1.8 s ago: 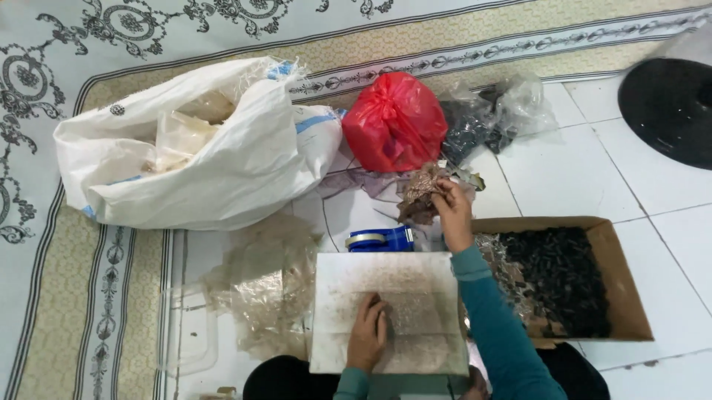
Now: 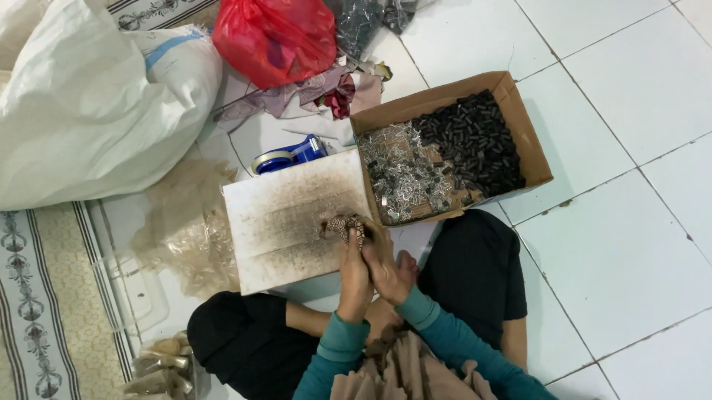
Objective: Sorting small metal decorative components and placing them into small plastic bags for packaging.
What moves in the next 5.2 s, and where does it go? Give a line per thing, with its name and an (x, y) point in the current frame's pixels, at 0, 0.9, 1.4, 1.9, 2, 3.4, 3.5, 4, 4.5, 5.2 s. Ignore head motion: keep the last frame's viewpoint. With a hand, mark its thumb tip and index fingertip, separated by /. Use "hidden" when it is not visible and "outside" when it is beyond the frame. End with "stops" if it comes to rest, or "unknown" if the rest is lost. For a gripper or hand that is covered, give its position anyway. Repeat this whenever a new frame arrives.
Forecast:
brown leopard-print cloth: (347, 228) (331, 142) (326, 53) stops
left hand: (355, 217)/(344, 226) (326, 148)/(331, 139) (333, 69)/(319, 50) (381, 188)/(382, 165) (380, 187)/(382, 170) (382, 189)/(385, 181) (383, 188)/(387, 178) (380, 185)/(383, 171) (387, 191)/(389, 175) (389, 156)/(380, 139)
right hand: (364, 246)/(362, 222) (381, 217)/(361, 215) (430, 178)/(428, 170) (403, 182)/(402, 162) (403, 185)/(398, 163) (407, 188)/(400, 176) (408, 188)/(400, 175) (401, 182)/(398, 173) (407, 168)/(408, 161) (409, 176)/(404, 170)

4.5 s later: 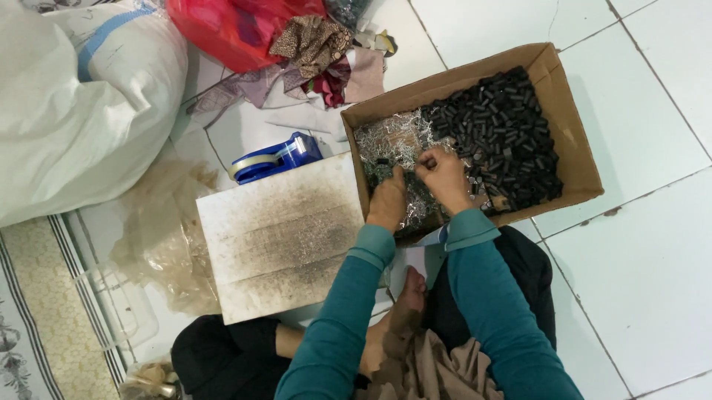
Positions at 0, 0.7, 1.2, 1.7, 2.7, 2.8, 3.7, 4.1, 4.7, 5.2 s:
first bunch of small metal plates: hidden hidden hidden (379, 177) (390, 185) (383, 184) (284, 229) stops
small rectangular metal plate: hidden hidden hidden hidden hidden hidden hidden (368, 213) (293, 216) (294, 205)
left hand: (394, 193)/(397, 172) (392, 164)/(382, 141) (381, 162)/(384, 142) (367, 168)/(374, 155) (350, 179)/(378, 168) (341, 180)/(369, 169) (337, 218)/(340, 199) (366, 215)/(365, 194) (300, 224)/(300, 206) (372, 176)/(380, 159)
right hand: (418, 169)/(419, 160) (420, 180)/(414, 171) (396, 182)/(394, 175) (415, 175)/(416, 172) (402, 184)/(384, 166) (406, 182)/(394, 172) (384, 199)/(384, 193) (380, 203)/(372, 197) (416, 205)/(416, 203) (403, 202)/(403, 205)

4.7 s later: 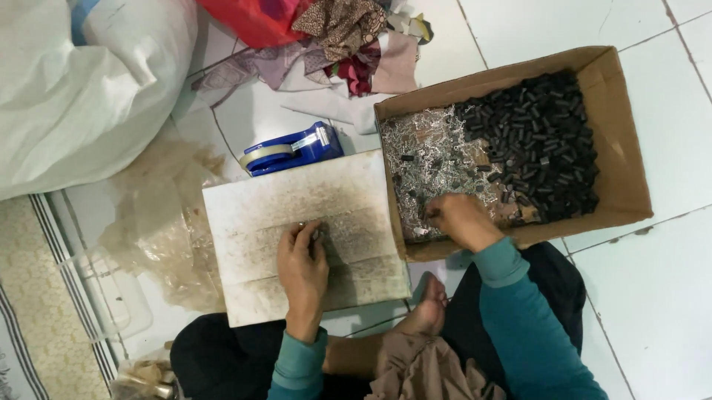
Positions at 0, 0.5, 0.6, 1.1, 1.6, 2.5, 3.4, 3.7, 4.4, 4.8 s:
second bunch of small metal plates: hidden hidden hidden hidden (425, 187) (389, 151) stops
left hand: (319, 241)/(322, 222) (403, 199)/(414, 181) (416, 186)/(427, 170) (428, 174)/(440, 173) (419, 165)/(433, 163) (381, 129)/(398, 124) (376, 134)/(391, 126) (374, 134)/(389, 126) (380, 134)/(395, 126) (374, 133)/(390, 125)
right hand: (435, 222)/(434, 219) (420, 216)/(419, 218) (428, 203)/(428, 208) (478, 207)/(482, 204) (479, 209)/(481, 212) (424, 177)/(425, 149) (405, 186)/(396, 174) (431, 161)/(422, 150) (424, 171)/(422, 145) (419, 181)/(415, 172)

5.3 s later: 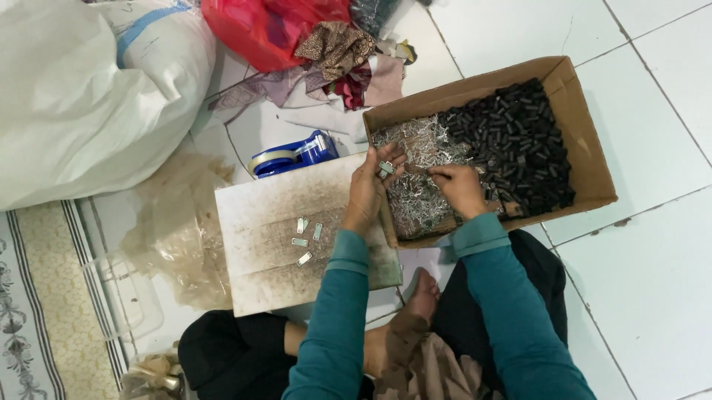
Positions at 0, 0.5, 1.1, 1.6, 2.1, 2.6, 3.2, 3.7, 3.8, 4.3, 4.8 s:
second bunch of small metal plates: (385, 170) (388, 178) (392, 195) (401, 203) (408, 207) (411, 214) (328, 221) hidden hidden hidden hidden
left hand: (367, 147)/(390, 144) (370, 158)/(393, 154) (373, 175)/(398, 170) (370, 183)/(403, 175) (377, 185)/(412, 181) (375, 194)/(410, 188) (298, 219)/(315, 196) (323, 234)/(299, 216) (321, 230)/(298, 211) (360, 207)/(358, 185) (431, 191)/(431, 186)
right hand: (435, 180)/(429, 173) (425, 196)/(420, 189) (428, 196)/(425, 187) (427, 190)/(427, 174) (425, 194)/(421, 183) (439, 197)/(434, 185) (339, 221)/(332, 204) (326, 227)/(315, 197) (321, 228)/(303, 200) (449, 155)/(435, 140) (445, 188)/(440, 173)

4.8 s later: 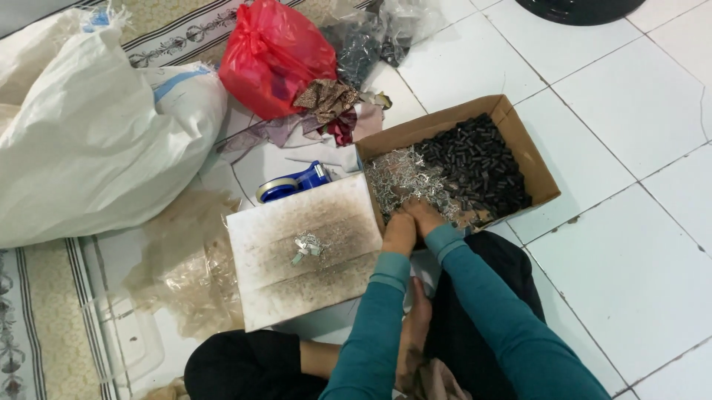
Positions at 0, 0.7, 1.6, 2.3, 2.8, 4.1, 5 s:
bunch of silver metal hooks: hidden (405, 214) (387, 220) (315, 257) (315, 257) (315, 257) hidden
bunch of silver metal hooks: hidden hidden hidden hidden hidden (419, 208) (321, 246)
left hand: (405, 221)/(405, 217) (396, 199)/(398, 197) (371, 210)/(376, 203) (348, 226)/(353, 213) (422, 219)/(420, 212) (410, 220)/(404, 201) (305, 266)/(297, 245)
right hand: (416, 215)/(411, 204) (415, 217)/(414, 210) (406, 215)/(392, 207) (397, 206)/(387, 197) (421, 233)/(420, 222) (428, 207)/(428, 197) (337, 240)/(318, 237)

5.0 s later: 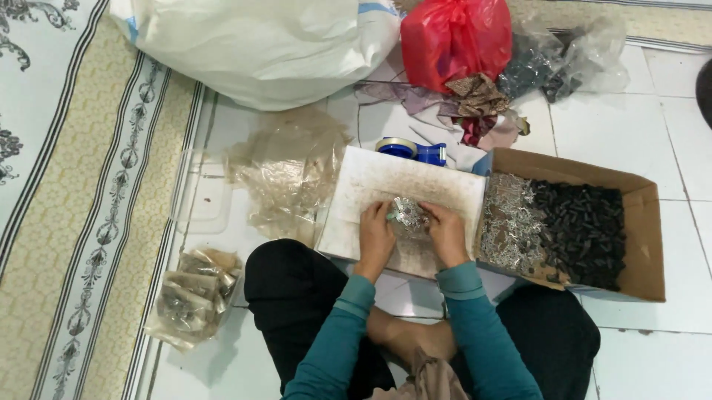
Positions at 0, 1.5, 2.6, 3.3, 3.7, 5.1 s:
small clear plastic bag: hidden (285, 182) (320, 155) (374, 222) (358, 234) (353, 216)
left hand: (388, 224)/(392, 202) (284, 221)/(280, 210) (271, 210)/(284, 196) (316, 267)/(319, 256) (349, 223)/(338, 195) (340, 207)/(356, 193)
right hand: (430, 219)/(417, 207) (300, 168)/(308, 168) (359, 115)/(354, 106) (422, 170)/(416, 159) (365, 228)/(366, 220) (402, 221)/(397, 217)

